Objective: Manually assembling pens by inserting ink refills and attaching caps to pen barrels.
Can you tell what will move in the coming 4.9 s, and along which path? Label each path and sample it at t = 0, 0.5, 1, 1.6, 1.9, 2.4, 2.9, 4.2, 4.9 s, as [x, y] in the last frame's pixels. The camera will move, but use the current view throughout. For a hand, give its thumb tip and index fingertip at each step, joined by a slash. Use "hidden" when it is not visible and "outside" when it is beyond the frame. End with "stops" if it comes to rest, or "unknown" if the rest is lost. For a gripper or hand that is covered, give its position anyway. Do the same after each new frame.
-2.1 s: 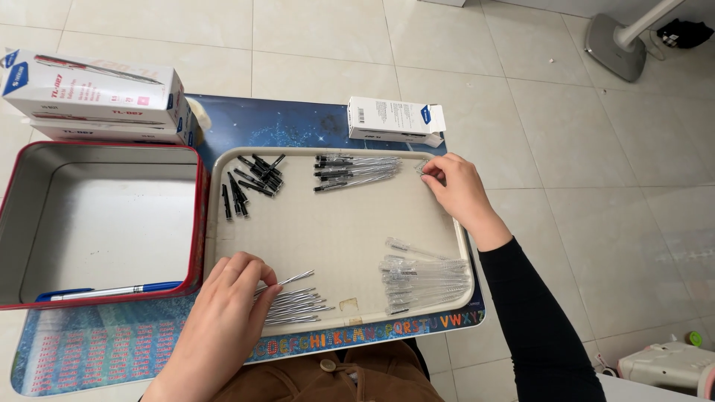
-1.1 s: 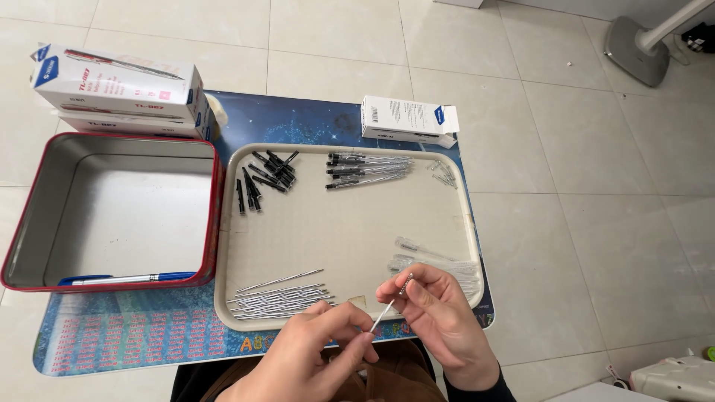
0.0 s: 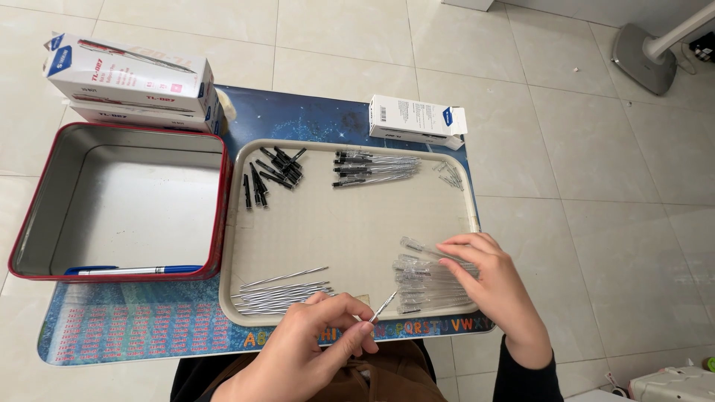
thin ink refill: [377, 314] [372, 314] [373, 315] [345, 290] [355, 289] [392, 289] hidden hidden hidden
clear pen barrel: hidden hidden [438, 260] [434, 289] [431, 288] [427, 290] [416, 284] [390, 280] [391, 284]
black pen cap: hidden hidden hidden hidden hidden hidden hidden [262, 185] [336, 291]
small metal spring: [392, 296] [388, 296] [391, 298] [373, 286] hidden hidden hidden hidden hidden
left hand: [370, 327]/[370, 330] [368, 325]/[368, 328] [369, 324]/[369, 329] [337, 291]/[339, 292] [336, 289]/[338, 293] [353, 291]/[357, 282] [284, 204]/[279, 187] [273, 207]/[273, 214] [315, 290]/[326, 287]
right hand: [444, 263]/[435, 248] [447, 260]/[436, 258] [441, 262]/[441, 265] [434, 293]/[428, 286] [427, 294]/[423, 286] [414, 298]/[412, 283] [416, 292]/[406, 283] [386, 287]/[377, 277] [386, 291]/[375, 281]

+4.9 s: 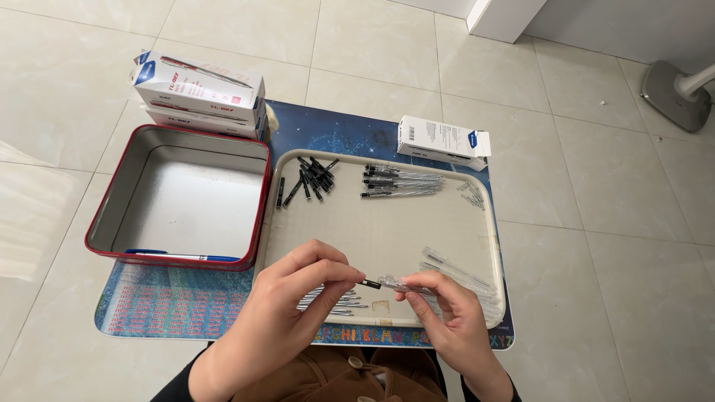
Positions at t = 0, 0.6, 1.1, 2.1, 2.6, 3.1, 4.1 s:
clear pen barrel: [413, 289] [412, 295] [411, 295] [408, 175] hidden hidden hidden
black pen cap: [368, 284] [377, 287] [383, 285] [384, 172] hidden hidden hidden
thin ink refill: hidden hidden hidden [312, 274] [320, 276] [320, 263] [374, 291]
small metal spring: hidden hidden hidden hidden hidden [469, 200] [411, 296]
left hand: [349, 281]/[360, 279] [360, 286]/[371, 281] [372, 292]/[373, 278] [306, 261]/[309, 261] [314, 273]/[306, 274] [306, 261]/[306, 270] [341, 296]/[363, 285]
right hand: [409, 295]/[399, 285] [399, 299]/[389, 288] [402, 300]/[395, 286] [405, 180]/[398, 172] [502, 227]/[499, 217] [467, 207]/[466, 199] [418, 302]/[416, 296]

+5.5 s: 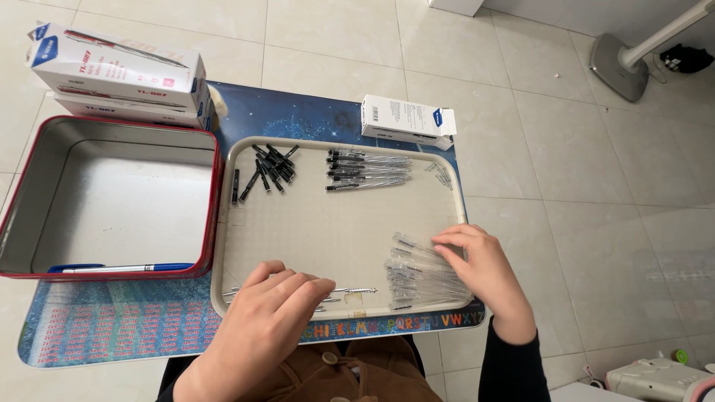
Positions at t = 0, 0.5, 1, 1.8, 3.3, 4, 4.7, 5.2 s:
clear pen barrel: [428, 249] [429, 251] [429, 252] [416, 292] [361, 291] [359, 294] stops
black pen cap: [249, 186] [249, 186] [249, 186] hidden [316, 278] [330, 281] [343, 272] [341, 282]
left hand: [306, 287]/[325, 291] [312, 287]/[327, 292] [309, 285]/[322, 289] [315, 293]/[332, 283] [301, 273]/[306, 279] [323, 275]/[327, 281] [328, 271]/[336, 265] [319, 284]/[328, 279]
right hand: [438, 248]/[430, 242] [441, 259]/[434, 263] [420, 258]/[421, 258] [398, 298]/[393, 292] [359, 294]/[342, 283] [352, 295]/[337, 282] [363, 291]/[343, 271] [360, 295]/[340, 283]

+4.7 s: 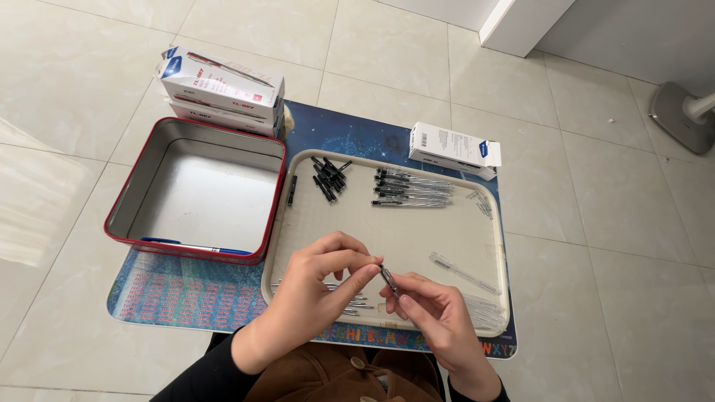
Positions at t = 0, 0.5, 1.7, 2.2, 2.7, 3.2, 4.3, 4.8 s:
clear pen barrel: [400, 297] [396, 300] [412, 191] hidden hidden hidden hidden hidden
black pen cap: [385, 276] [379, 285] [388, 186] hidden hidden hidden hidden hidden
thin ink refill: hidden hidden hidden hidden [324, 278] [333, 267] [363, 269] [387, 286]
clear pen barrel: [464, 274] [464, 274] [464, 274] [464, 274] [464, 274] [464, 274] [430, 278] [416, 290]
left hand: [375, 269]/[382, 266] [368, 278]/[375, 277] [321, 254]/[329, 248] [327, 287]/[318, 279] [320, 277]/[315, 280] [323, 269]/[319, 275] [353, 267]/[352, 274] [378, 288]/[369, 290]
right hand: [401, 297]/[384, 277] [397, 301]/[380, 288] [407, 198]/[405, 183] [511, 202]/[511, 194] [481, 210]/[479, 208] [482, 209]/[481, 201] [433, 283]/[421, 274] [418, 295]/[409, 285]

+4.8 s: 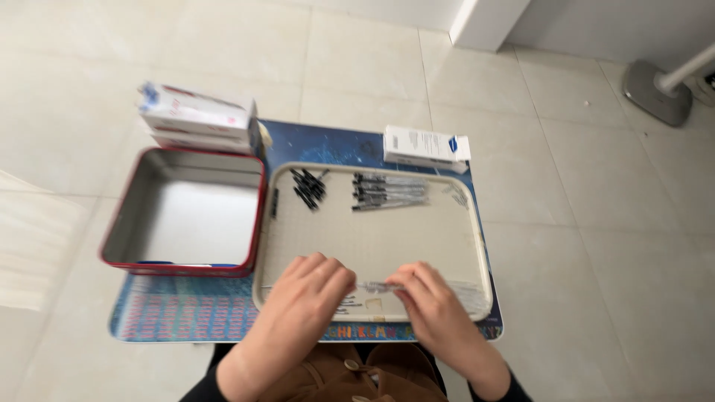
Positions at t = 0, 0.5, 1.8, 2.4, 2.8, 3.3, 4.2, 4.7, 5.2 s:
clear pen barrel: [393, 288] [392, 267] [380, 279] [369, 280] [376, 283] [377, 285] [387, 191] hidden hidden
black pen cap: [274, 203] [272, 195] [353, 267] [352, 274] [365, 273] [365, 273] [365, 191] hidden hidden
left hand: [354, 290]/[346, 292] [285, 222]/[285, 203] [339, 254]/[343, 261] [341, 255]/[343, 269] [354, 260]/[360, 258] [354, 265]/[362, 263] [305, 271]/[310, 264] [304, 301]/[304, 297] [308, 294]/[303, 296]
right hand: [394, 292]/[386, 285] [393, 275]/[380, 268] [379, 287]/[366, 272] [370, 289]/[358, 275] [375, 285]/[363, 270] [376, 285]/[362, 268] [384, 197]/[379, 191] [459, 198]/[456, 191] [451, 200]/[447, 193]

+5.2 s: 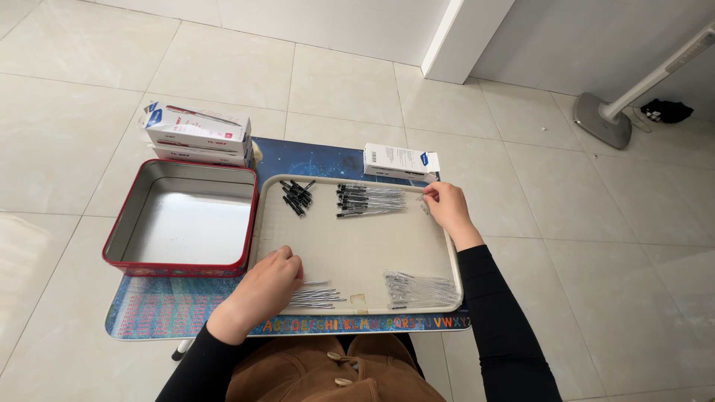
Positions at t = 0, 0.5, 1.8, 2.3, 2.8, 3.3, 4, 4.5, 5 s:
thin ink refill: [304, 284] [304, 279] [370, 281] [353, 271] [353, 270] [356, 272] [352, 268] [349, 263] [355, 267]
clear pen barrel: hidden hidden hidden hidden hidden [415, 269] [416, 266] [399, 278] [397, 279]
small metal spring: [425, 194] [432, 202] [387, 274] [372, 262] [371, 261] [375, 263] [373, 261] hidden hidden
left hand: [298, 281]/[294, 284] [299, 279]/[292, 280] [358, 290]/[370, 286] [349, 280]/[358, 274] [347, 279]/[356, 275] [351, 281]/[360, 277] [347, 277]/[356, 271] [331, 263]/[342, 261] [318, 268]/[340, 262]
right hand: [427, 199]/[424, 194] [437, 205]/[434, 199] [385, 290]/[381, 268] [418, 277]/[414, 268] [425, 263]/[424, 269] [417, 278]/[415, 274] [409, 272]/[409, 272] [396, 282]/[390, 278] [393, 283]/[387, 279]

